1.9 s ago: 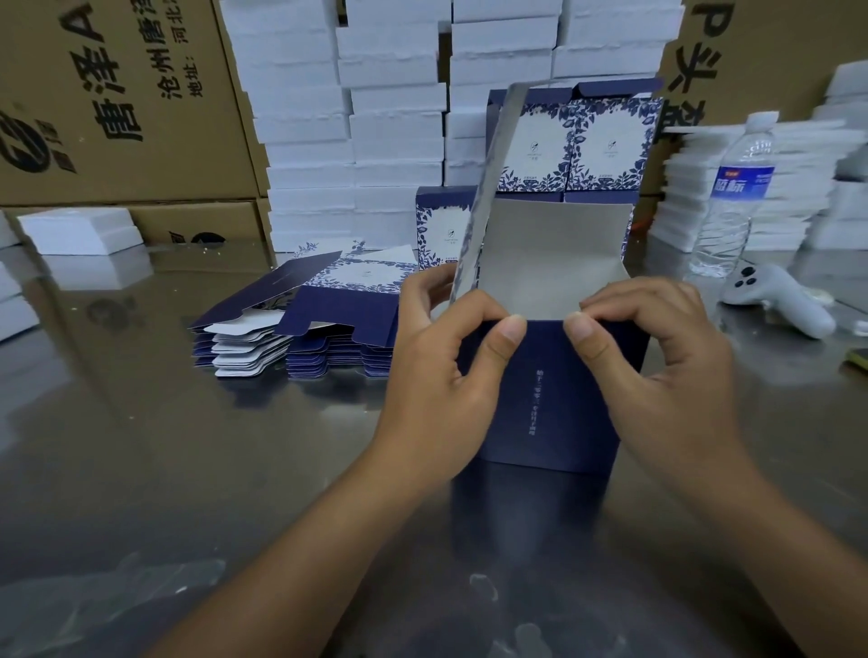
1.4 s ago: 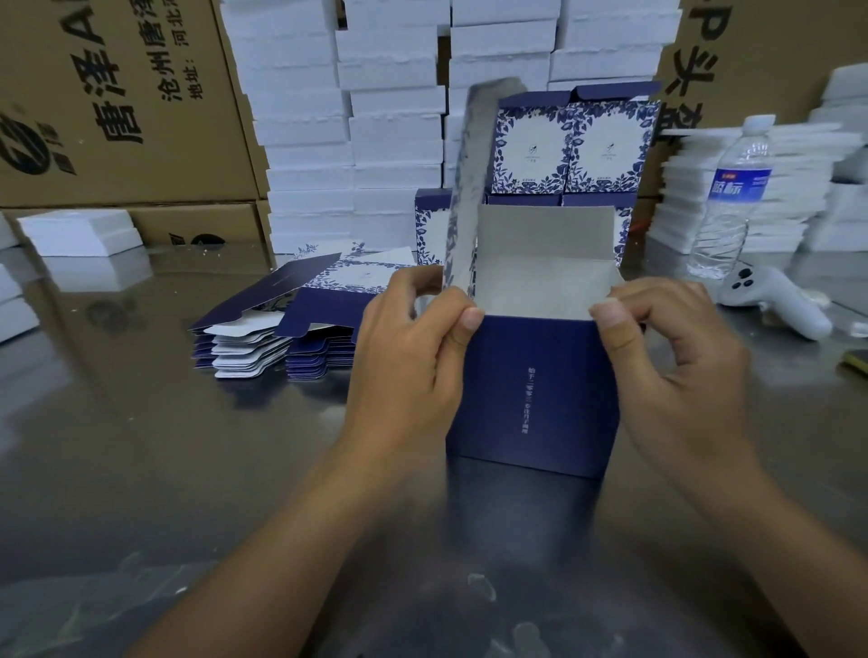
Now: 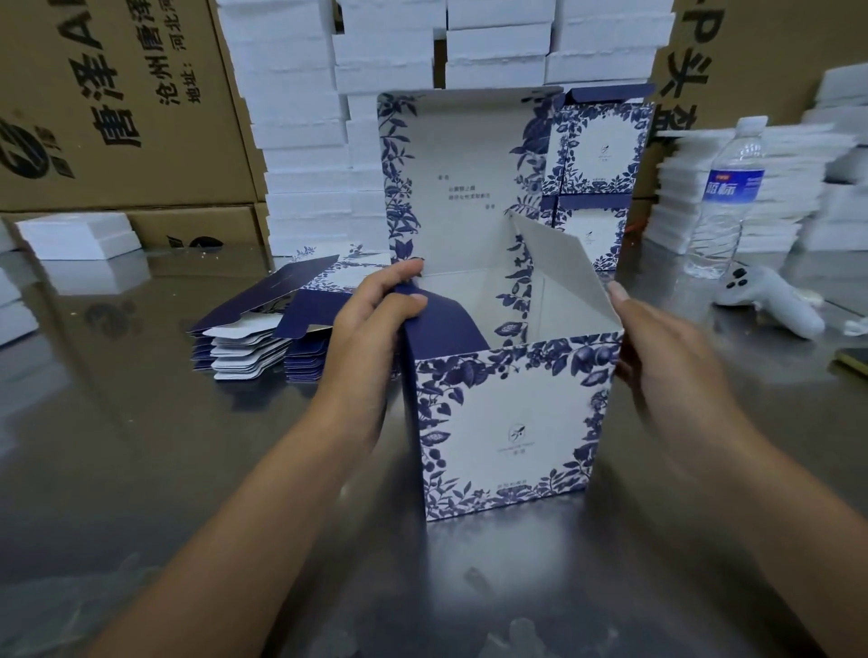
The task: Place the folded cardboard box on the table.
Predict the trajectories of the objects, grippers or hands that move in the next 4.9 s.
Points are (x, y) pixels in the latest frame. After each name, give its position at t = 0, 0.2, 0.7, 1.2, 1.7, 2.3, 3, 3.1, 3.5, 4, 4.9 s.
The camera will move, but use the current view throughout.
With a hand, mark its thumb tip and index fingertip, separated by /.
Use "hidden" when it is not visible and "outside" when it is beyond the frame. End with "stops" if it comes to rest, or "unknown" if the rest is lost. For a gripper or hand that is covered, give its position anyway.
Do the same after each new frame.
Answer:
navy and white floral cardboard box: (505, 373) (510, 375) (510, 376) (513, 375) (511, 378) (520, 384) (512, 398) (520, 400) (515, 405) stops
left hand: (423, 298)/(436, 262) (420, 299)/(441, 262) (422, 297)/(443, 264) (420, 305)/(443, 270) (427, 306)/(443, 269) (432, 306)/(445, 278) (412, 272)/(421, 287) (427, 287)/(422, 291) (424, 290)/(439, 281) (479, 278)/(469, 295) (446, 272)/(444, 286)
right hand: (589, 286)/(556, 310) (582, 297)/(552, 310) (559, 325)/(575, 362) (548, 295)/(557, 315) (536, 281)/(563, 291) (547, 280)/(563, 275) (584, 232)/(556, 278) (557, 226)/(545, 276) (460, 263)/(483, 297) (467, 262)/(478, 289) (465, 262)/(476, 296)

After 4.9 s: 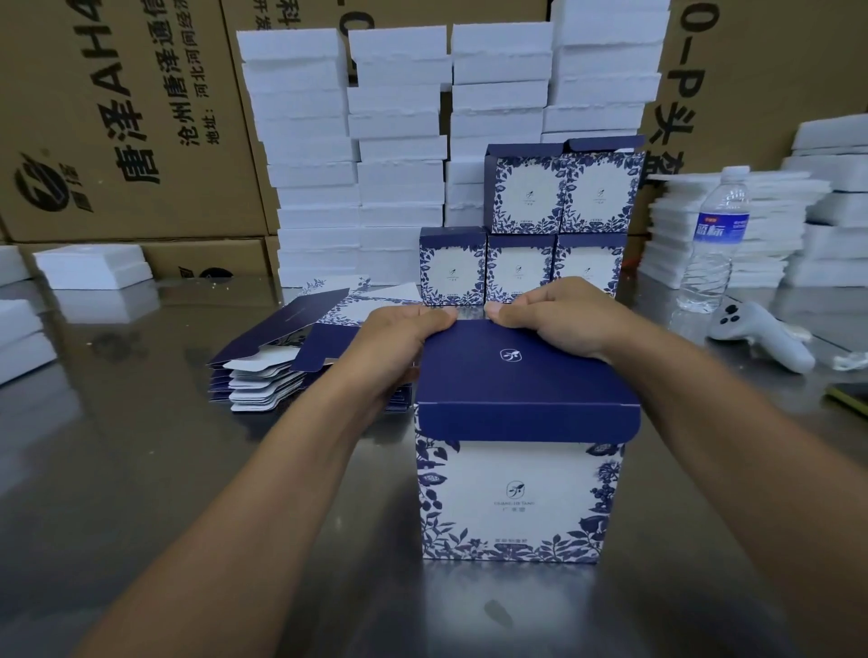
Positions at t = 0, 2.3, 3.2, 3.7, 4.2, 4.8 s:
navy and white floral cardboard box: (521, 440) (561, 424) (506, 385) (504, 383) stops
left hand: (460, 312)/(457, 325) (529, 344)/(530, 352) (487, 341)/(490, 329) (470, 336)/(480, 324) (452, 332)/(473, 320) (445, 333)/(467, 319)
right hand: (478, 303)/(488, 334) (610, 294)/(615, 333) (502, 344)/(511, 334) (513, 340)/(518, 330) (530, 330)/(537, 328) (570, 316)/(547, 315)

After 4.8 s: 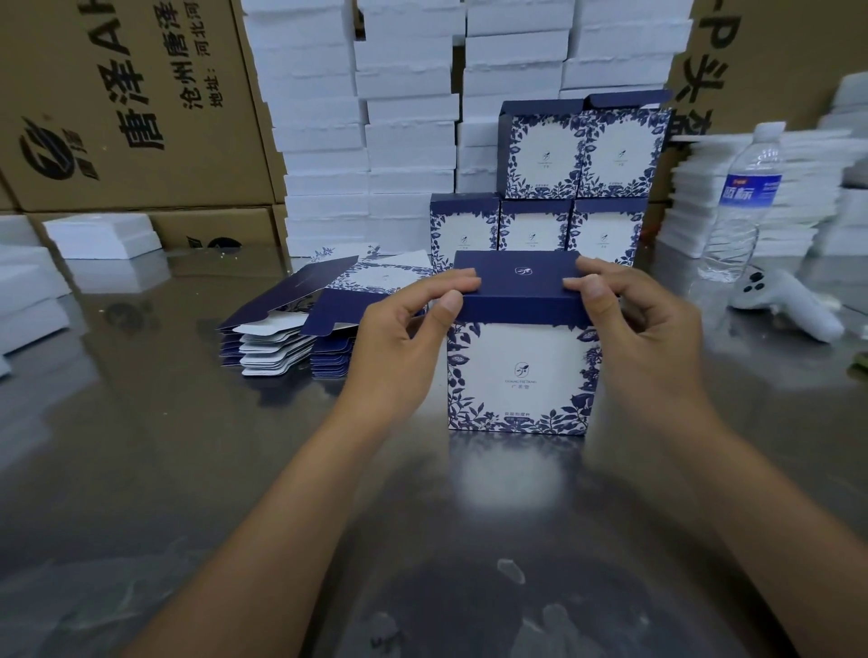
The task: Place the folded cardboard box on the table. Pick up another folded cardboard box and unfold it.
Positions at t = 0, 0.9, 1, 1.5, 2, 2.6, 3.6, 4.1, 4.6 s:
navy and white floral cardboard box: (522, 339) (518, 329) (534, 331) (539, 307) (472, 160) hidden (463, 150) stops
left hand: (458, 293)/(481, 277) (477, 321)/(477, 275) (491, 327)/(491, 279) (459, 311)/(468, 308) (479, 327)/(473, 344) unknown
right hand: (590, 274)/(565, 274) (490, 372)/(551, 269) (481, 371)/(546, 264) (493, 341)/(554, 253) (434, 192)/(473, 112) unknown

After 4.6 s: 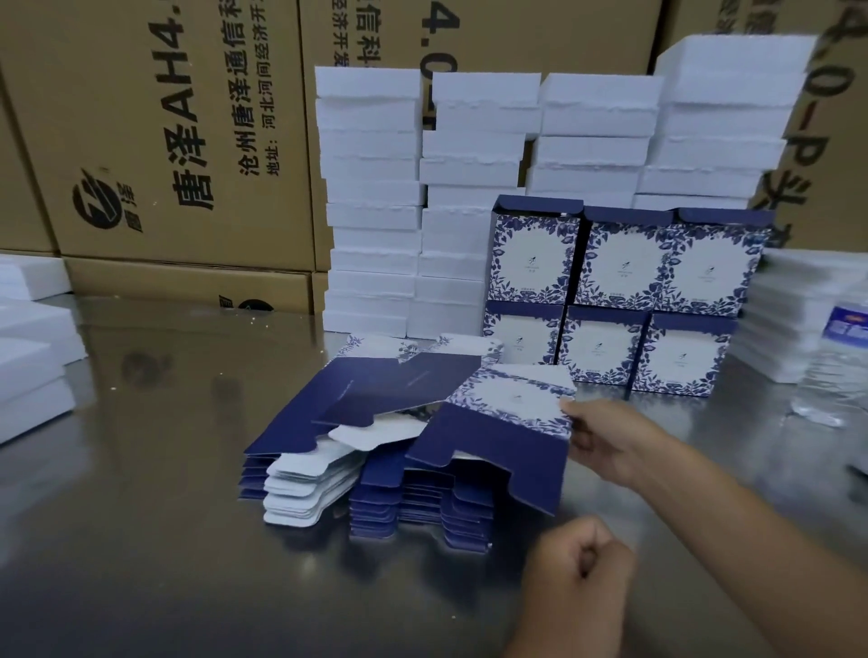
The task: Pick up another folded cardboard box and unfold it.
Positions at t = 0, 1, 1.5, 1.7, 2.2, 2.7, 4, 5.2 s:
navy and white floral cardboard box: hidden (657, 506) (630, 475) (629, 476) (631, 504) (621, 531) (635, 603) (668, 603)

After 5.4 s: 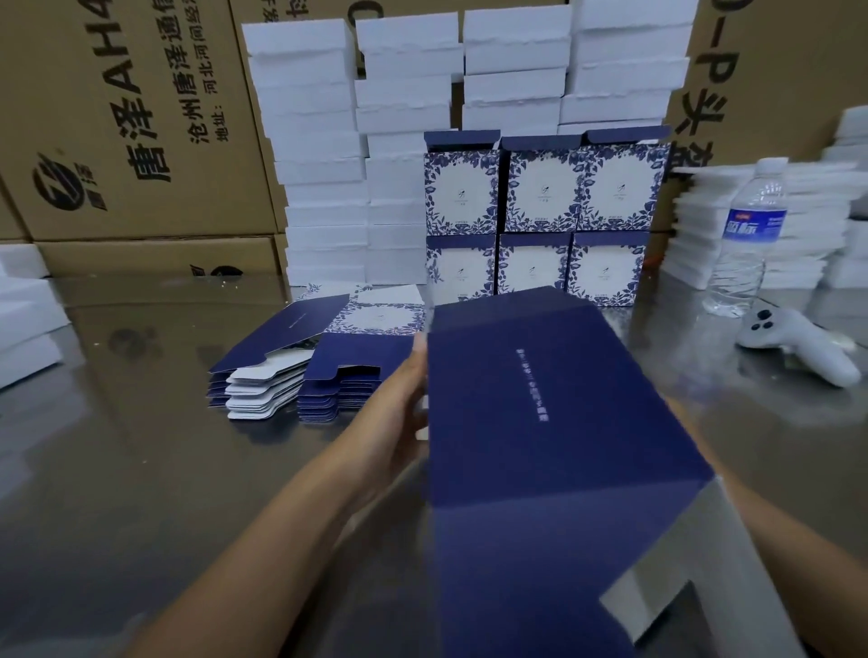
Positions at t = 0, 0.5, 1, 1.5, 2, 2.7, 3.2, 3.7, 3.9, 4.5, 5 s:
navy and white floral cardboard box: (548, 437) (583, 450) (521, 454) (537, 445) (514, 421) (513, 403) (520, 383) (502, 367) (515, 353) (518, 341) (504, 379)

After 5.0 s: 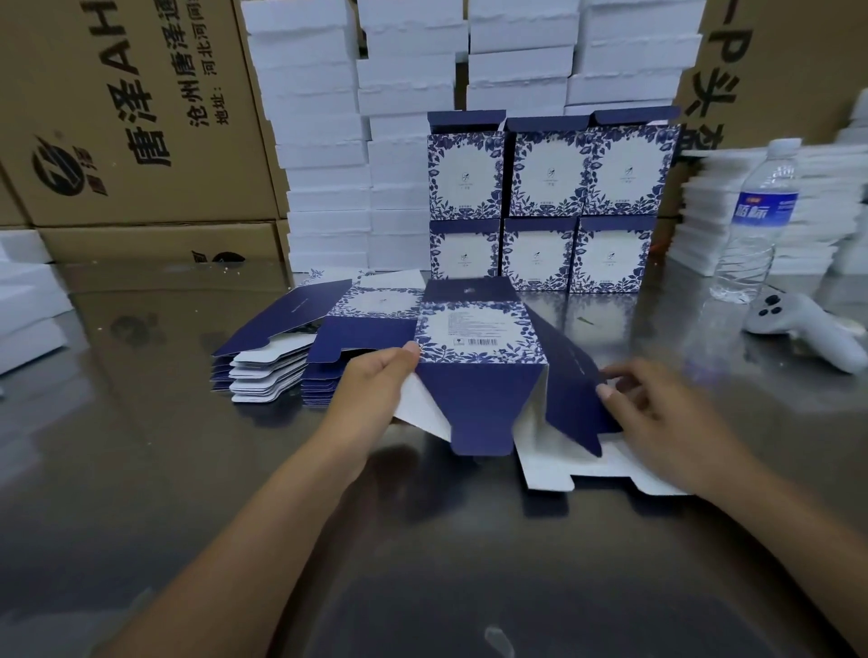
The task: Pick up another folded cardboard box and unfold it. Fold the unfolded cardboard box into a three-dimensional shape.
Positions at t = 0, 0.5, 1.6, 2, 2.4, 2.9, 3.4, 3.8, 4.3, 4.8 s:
navy and white floral cardboard box: (509, 364) (545, 349) (524, 337) (511, 346) (517, 338) (515, 345) (524, 319) (537, 302) (549, 310) (538, 311)
left hand: (417, 338)/(422, 380) (469, 370)/(483, 335) (486, 389)/(441, 322) (491, 388)/(453, 335) (456, 366)/(468, 356) (457, 389)/(442, 379) (477, 388)/(462, 394) (494, 377)/(495, 393) (502, 381)/(502, 394) (516, 389)/(525, 411)
right hand: (594, 384)/(595, 378) (562, 406)/(586, 337) (612, 353)/(609, 404) (601, 357)/(585, 410) (585, 355)/(579, 345) (553, 384)/(586, 453) (567, 366)/(586, 412) (565, 370)/(585, 410) (553, 377)/(581, 421) (543, 383)/(573, 428)

